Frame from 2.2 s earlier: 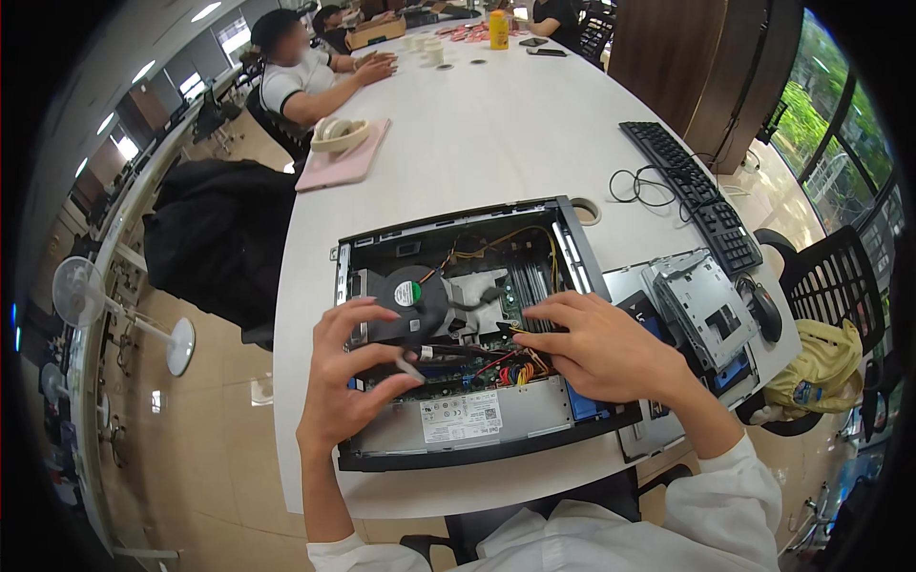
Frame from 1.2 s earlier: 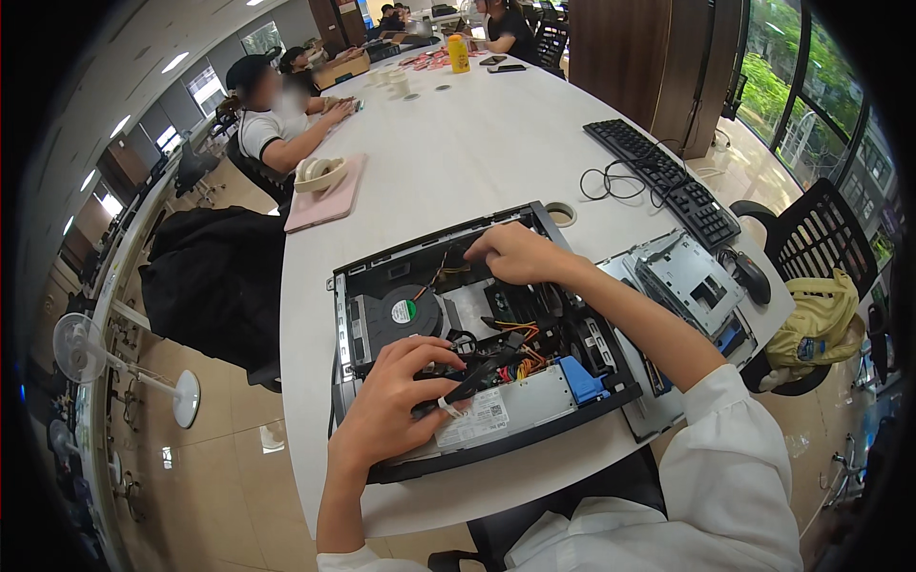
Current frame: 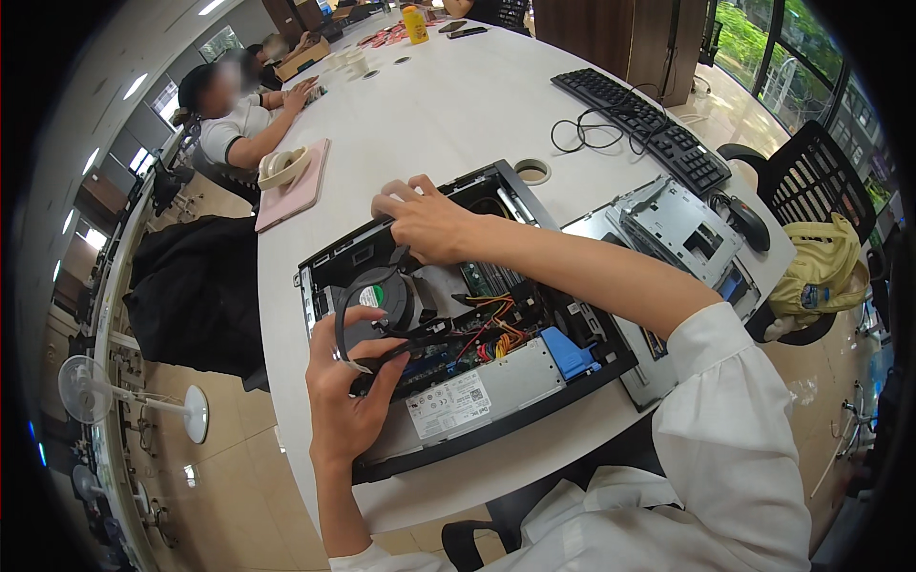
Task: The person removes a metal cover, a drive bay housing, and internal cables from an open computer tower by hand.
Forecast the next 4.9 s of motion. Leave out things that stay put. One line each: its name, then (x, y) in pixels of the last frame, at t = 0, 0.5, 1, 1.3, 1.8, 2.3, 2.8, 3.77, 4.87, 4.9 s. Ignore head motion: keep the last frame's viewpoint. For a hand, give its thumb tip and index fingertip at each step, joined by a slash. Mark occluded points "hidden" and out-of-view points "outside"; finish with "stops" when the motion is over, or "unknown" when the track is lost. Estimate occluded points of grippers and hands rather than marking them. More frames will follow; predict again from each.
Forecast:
black SATA data cables: (358, 363) (357, 361) (362, 361) (364, 358) (362, 361) (367, 358) (370, 358) (383, 358) stops

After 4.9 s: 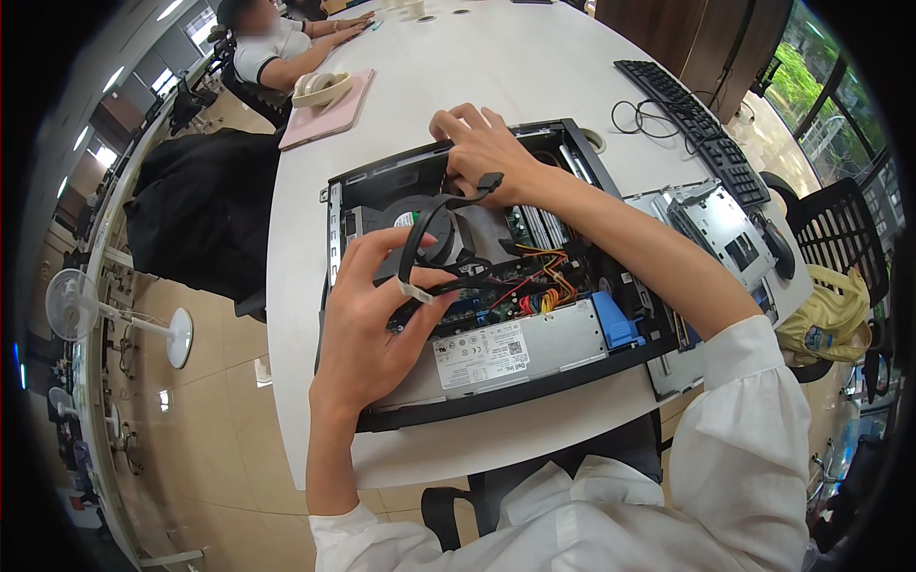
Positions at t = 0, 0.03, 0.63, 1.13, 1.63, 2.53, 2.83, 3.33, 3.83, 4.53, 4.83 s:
black SATA data cables: (415, 292) (415, 291) (408, 291) (405, 295) (403, 293) (400, 291) (395, 295) (392, 290) (366, 280) stops
yellow power cable with white connector: (545, 154) (545, 155) (554, 151) (553, 150) (553, 150) (548, 152) (547, 155) (524, 163) (498, 173) (517, 158) (514, 158)
right hand: (466, 183)/(466, 176) (468, 183)/(466, 176) (463, 184)/(468, 177) (467, 189)/(477, 182) (462, 187)/(467, 182) (470, 174)/(465, 178) (472, 177)/(464, 180) (467, 173)/(460, 174) (485, 176)/(475, 167) (490, 161)/(476, 149) (490, 165)/(474, 152)

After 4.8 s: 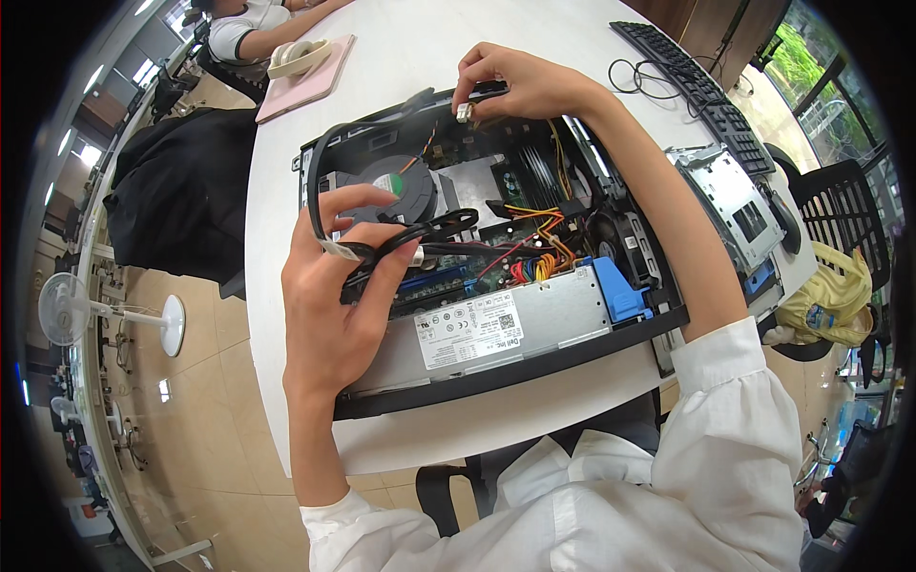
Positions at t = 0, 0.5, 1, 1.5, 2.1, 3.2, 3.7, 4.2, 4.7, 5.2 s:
black SATA data cables: (341, 249) (345, 250) (352, 247) (358, 246) (356, 239) (372, 246) (376, 240) (376, 241) (379, 234) (306, 233)
yellow power cable with white connector: (501, 114) (488, 130) (495, 129) (502, 127) (527, 110) (530, 112) (528, 112) (515, 114) stops
left hand: (401, 251)/(399, 239) (404, 257)/(401, 243) (408, 256)/(403, 240) (407, 256)/(402, 240) (402, 248)/(403, 235) (410, 258)/(412, 244) (414, 258)/(410, 244) (407, 258)/(409, 244) (411, 256)/(409, 246) (367, 221)/(367, 188)
right hand: (475, 122)/(457, 110) (469, 143)/(453, 134) (445, 139)/(452, 134) (443, 139)/(447, 138) (444, 148)/(445, 142) (448, 153)/(446, 145) (450, 150)/(450, 142) (725, 139)/(713, 98) (694, 384)/(711, 352) (626, 284)/(619, 261)

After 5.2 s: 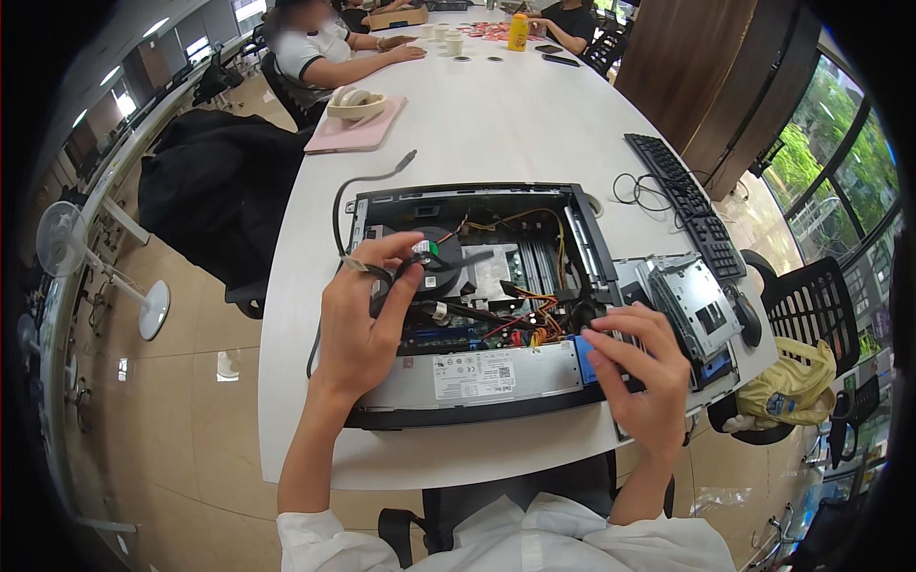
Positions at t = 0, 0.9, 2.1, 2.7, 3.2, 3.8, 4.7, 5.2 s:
black SATA data cables: (365, 267) (292, 270) (324, 257) (305, 265) (297, 275) (302, 276) (305, 265) (286, 270)
left hand: (417, 273)/(420, 248) (287, 247)/(315, 264) (303, 258)/(334, 230) (292, 264)/(312, 235) (300, 255)/(322, 224) (316, 250)/(331, 230) (296, 264)/(316, 242) (271, 277)/(286, 259)
right hand: (597, 354)/(594, 336) (562, 377)/(555, 352) (561, 400)/(553, 378) (557, 395)/(548, 371) (557, 387)/(549, 362) (513, 340)/(482, 332) (551, 275)/(541, 250) (562, 285)/(545, 263)

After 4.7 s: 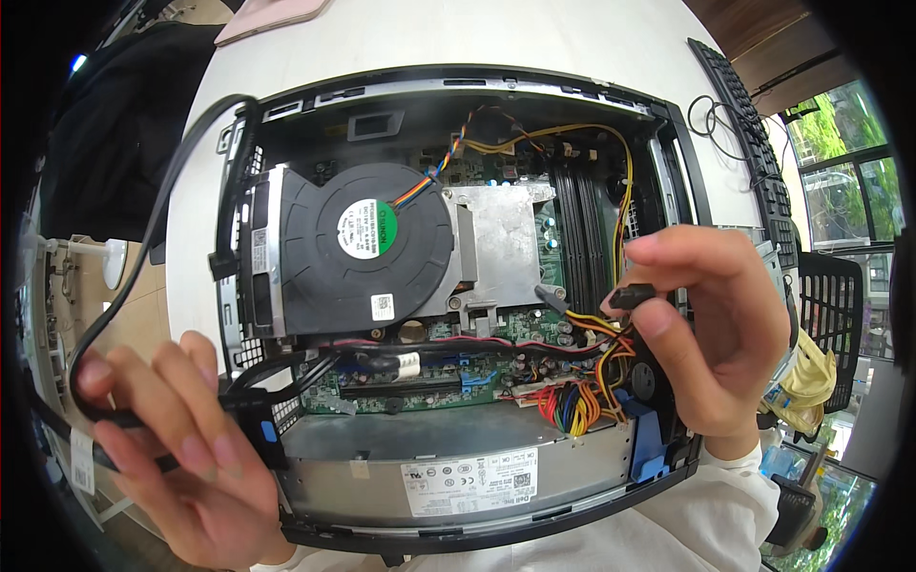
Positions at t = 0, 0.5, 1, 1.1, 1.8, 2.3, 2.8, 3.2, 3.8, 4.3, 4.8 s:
black SATA data cables: (122, 426) (117, 386) (111, 410) (108, 412) (110, 412) (112, 411) (130, 398) (127, 402) (114, 413) (119, 422) (110, 417)
multicolored drive power cable with black connectors: (620, 323) (626, 324) (605, 330) (597, 330) (590, 326) (638, 323) (638, 316) (582, 346) (589, 354) (605, 332) (599, 328)
left hand: (112, 421)/(116, 354) (104, 426)/(103, 382) (112, 420)/(106, 377) (110, 420)/(103, 377) (113, 418)/(108, 377) (114, 413)/(119, 366) (108, 402)/(117, 336) (116, 406)/(127, 354) (113, 422)/(115, 380) (110, 434)/(116, 390) (106, 430)/(113, 382)
right hand: (646, 319)/(641, 266) (654, 332)/(644, 301) (636, 341)/(627, 311) (628, 343)/(621, 314) (622, 346)/(600, 323) (693, 268)/(688, 216) (690, 264)/(672, 223) (603, 360)/(579, 352) (619, 397)/(594, 380) (627, 411)/(600, 384) (629, 329)/(603, 316)

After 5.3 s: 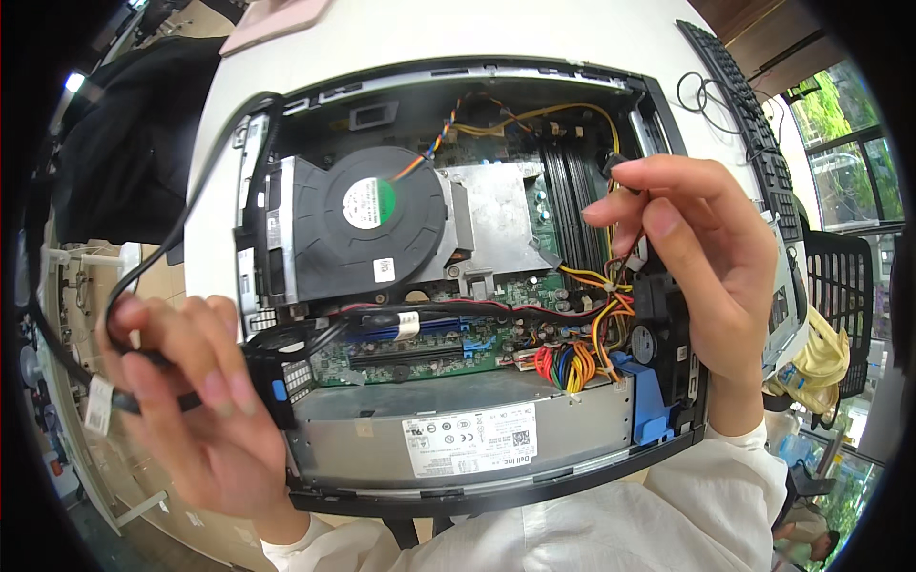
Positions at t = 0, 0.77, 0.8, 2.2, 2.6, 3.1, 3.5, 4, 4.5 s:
black SATA data cables: (132, 379) (203, 376) (203, 377) (273, 315) (139, 439) hidden (197, 532) hidden (56, 410)
multicolored drive power cable with black connectors: (624, 272) (600, 274) (598, 274) (585, 264) stops
left hand: (128, 376)/(145, 300) (127, 341)/(226, 248) (127, 333)/(231, 236) (171, 122)/(252, 65) unknown
right hand: (661, 203)/(618, 165) (602, 241)/(588, 215) (599, 242)/(587, 215) (590, 231)/(568, 196) (591, 236)/(569, 199) (591, 233)/(568, 198) (595, 234)/(574, 201) (597, 236)/(576, 200) (592, 242)/(571, 211)

